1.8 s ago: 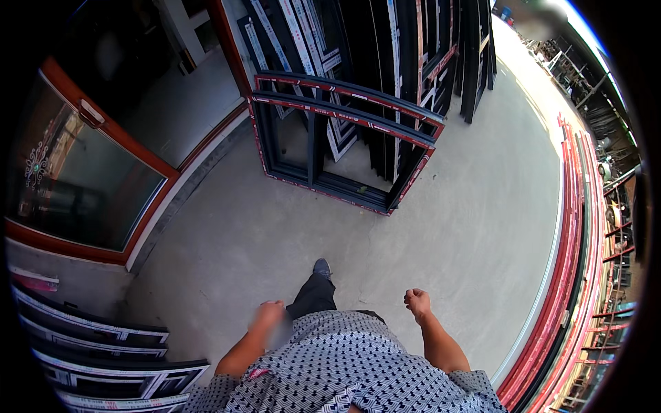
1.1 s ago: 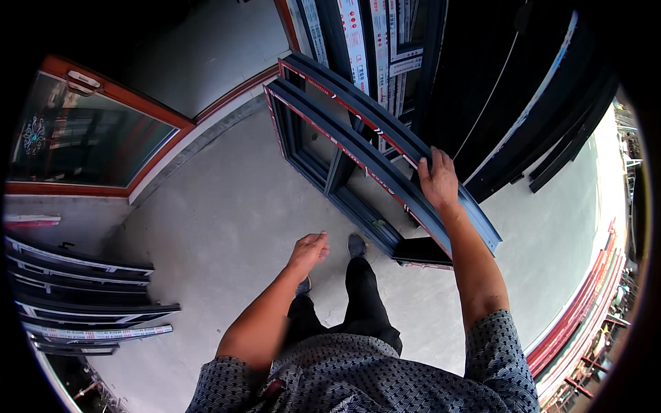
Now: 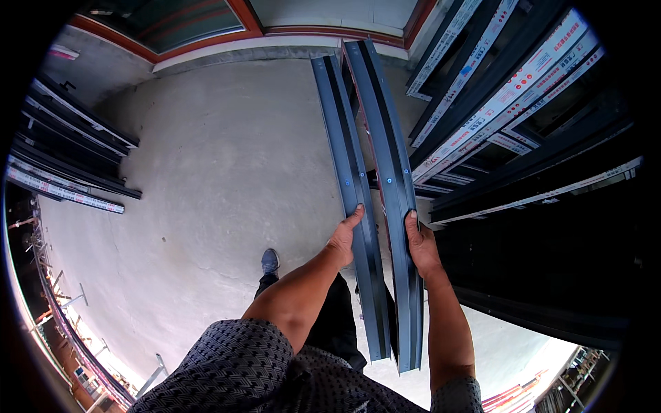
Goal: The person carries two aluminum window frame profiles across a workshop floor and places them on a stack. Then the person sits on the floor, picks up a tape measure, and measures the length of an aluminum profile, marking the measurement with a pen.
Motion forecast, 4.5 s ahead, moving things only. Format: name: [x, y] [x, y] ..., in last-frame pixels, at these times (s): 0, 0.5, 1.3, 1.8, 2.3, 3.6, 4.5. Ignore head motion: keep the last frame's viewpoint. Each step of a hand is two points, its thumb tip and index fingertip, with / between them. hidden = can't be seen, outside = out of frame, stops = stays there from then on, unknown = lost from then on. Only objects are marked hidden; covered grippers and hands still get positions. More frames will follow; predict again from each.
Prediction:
dark gray aluminum window frame with red tape: [351, 201] [275, 217] [157, 290] [143, 329] [155, 351] [119, 321] [92, 299]
dark gray aluminum window frame with red tape: [390, 191] [370, 189] [286, 231] [238, 241] [190, 230] [105, 243] [87, 240]
left hand: [360, 208]/[369, 217] [268, 217]/[296, 227] [123, 285]/[134, 275] [117, 337]/[121, 329] [127, 361]/[131, 353] [114, 334]/[120, 329] [88, 303]/[92, 299]
right hand: [413, 215]/[408, 225] [399, 205]/[403, 221] [298, 262]/[334, 269] [220, 264]/[267, 245] [154, 237]/[188, 234] [90, 240]/[99, 234] [77, 240]/[82, 234]

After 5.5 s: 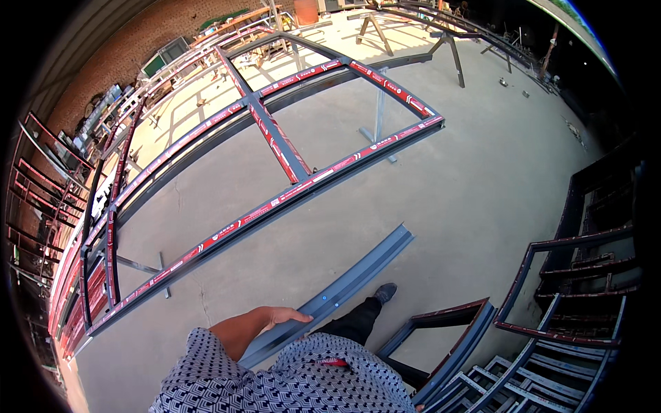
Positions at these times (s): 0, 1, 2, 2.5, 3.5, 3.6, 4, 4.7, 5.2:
dark gray aluminum window frame with red tape: [325, 301] [491, 176] [537, 116] [541, 112] [552, 97] [552, 97] [554, 94] [561, 89] [562, 87]
dark gray aluminum window frame with red tape: [434, 361] [540, 237] [567, 163] [570, 156] [574, 132] [574, 130] [576, 125] [577, 109] [578, 103]
left hand: [314, 319]/[310, 330] [490, 183]/[481, 198] [537, 116]/[535, 122] [539, 109]/[538, 115] [553, 96]/[552, 102] [554, 96]/[552, 102] [556, 93]/[555, 98] [561, 86]/[561, 90] [562, 84]/[562, 87]
right hand: [431, 367]/[427, 375] [550, 257]/[539, 274] [576, 169]/[570, 180] [577, 159]/[578, 170] [579, 136]/[578, 143] [579, 133]/[578, 140] [581, 127]/[581, 132] [583, 110]/[582, 114] [582, 103]/[582, 107]

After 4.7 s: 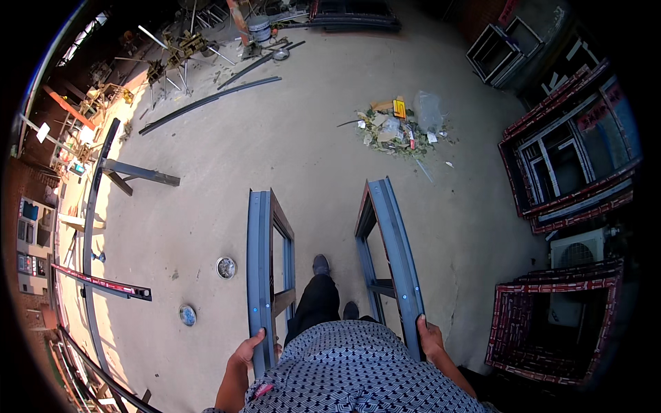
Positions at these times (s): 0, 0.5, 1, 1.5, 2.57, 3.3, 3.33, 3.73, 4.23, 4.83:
dark gray aluminum window frame with red tape: [271, 291] [273, 160] [281, 83] [295, 42] [317, 15] [324, 6] [325, 5] [333, 3] [336, 3] [338, 17]
dark gray aluminum window frame with red tape: [390, 274] [384, 177] [370, 104] [365, 52] outside outside outside outside outside [350, 12]
left hand: [262, 328]/[276, 338] [259, 181]/[270, 199] [274, 91]/[275, 107] [290, 43]/[293, 56] [315, 10]/[322, 22] [333, 1]/[341, 7] [334, 0]/[342, 6] outside/[353, 2] outside/[356, 0] [352, 4]/[356, 8]
right hand: [422, 316]/[417, 330] [408, 183]/[411, 209] [390, 83]/[394, 105] [378, 30]/[383, 44] outside outside outside outside outside outside

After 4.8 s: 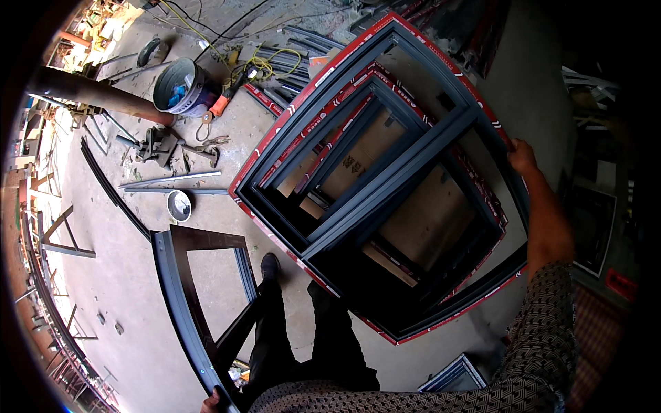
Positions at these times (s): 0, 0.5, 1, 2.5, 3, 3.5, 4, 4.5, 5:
dark gray aluminum window frame with red tape: [219, 330] [216, 322] [200, 311] [193, 297] [247, 305] [336, 329] [353, 320] [376, 291] [404, 260]
left hand: [216, 389]/[226, 387] [212, 381]/[229, 380] [175, 357]/[202, 361] outside outside outside [436, 383]/[417, 368] [461, 317]/[450, 313] [476, 251]/[460, 269]
right hand: [507, 150]/[507, 144] [446, 249]/[448, 246] [363, 339]/[364, 333] [407, 387]/[403, 381] [412, 393]/[407, 389] [438, 408]/[435, 406] [475, 388]/[471, 386] [518, 353]/[513, 353] [561, 296]/[559, 298]

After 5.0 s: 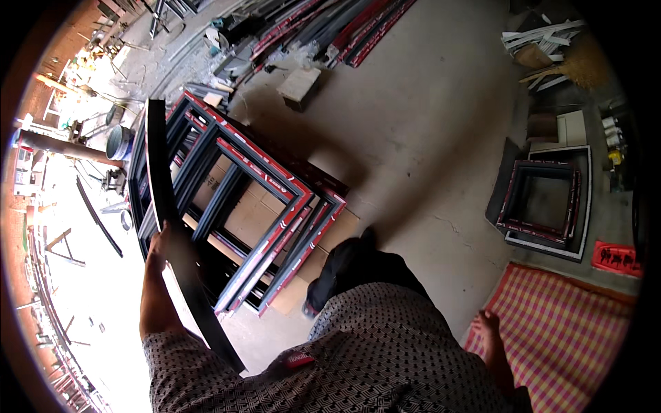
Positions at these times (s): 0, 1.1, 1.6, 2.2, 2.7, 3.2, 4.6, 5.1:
dark gray aluminum window frame with red tape: [181, 243] [185, 187] [151, 202] stops
short aluminum profile with red tape: [161, 148] [161, 148] [161, 148] [161, 148] [161, 148] [161, 148] [162, 151] [163, 171]
left hand: [160, 220]/[168, 238] [224, 137]/[224, 156] [262, 107]/[259, 121] [275, 59]/[269, 76] [236, 61]/[234, 70] [235, 43]/[237, 49] [168, 153]/[166, 160] [169, 179]/[170, 182]
right hand: [476, 308]/[475, 311] [440, 75]/[443, 83] [383, 47]/[386, 54] [340, 41]/[345, 45] [299, 25]/[305, 24] [289, 5]/[292, 4] [262, 47]/[265, 47] [260, 45]/[264, 46]

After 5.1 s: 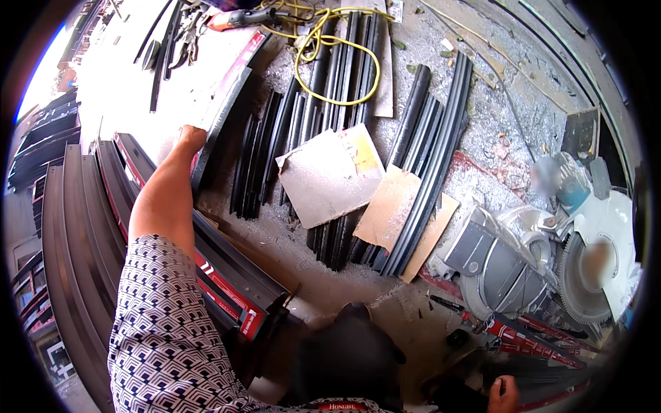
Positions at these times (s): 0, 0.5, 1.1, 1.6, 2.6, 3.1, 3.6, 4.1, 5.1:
short aluminum profile with red tape: [220, 103] [221, 98] [218, 95] [208, 92] [404, 189] [419, 315] outside outside outside
left hand: [203, 134]/[202, 137] [212, 133]/[199, 139] [209, 126]/[202, 131] [204, 119]/[196, 121] [381, 83]/[376, 89] [433, 237]/[414, 229] [460, 323]/[439, 311] [458, 349]/[452, 347] [420, 307]/[432, 300]
right hand: [497, 383]/[498, 379] [532, 387]/[535, 385] [531, 390]/[534, 388] [531, 388]/[535, 383] [518, 406]/[518, 406] outside outside/[422, 408] outside outside

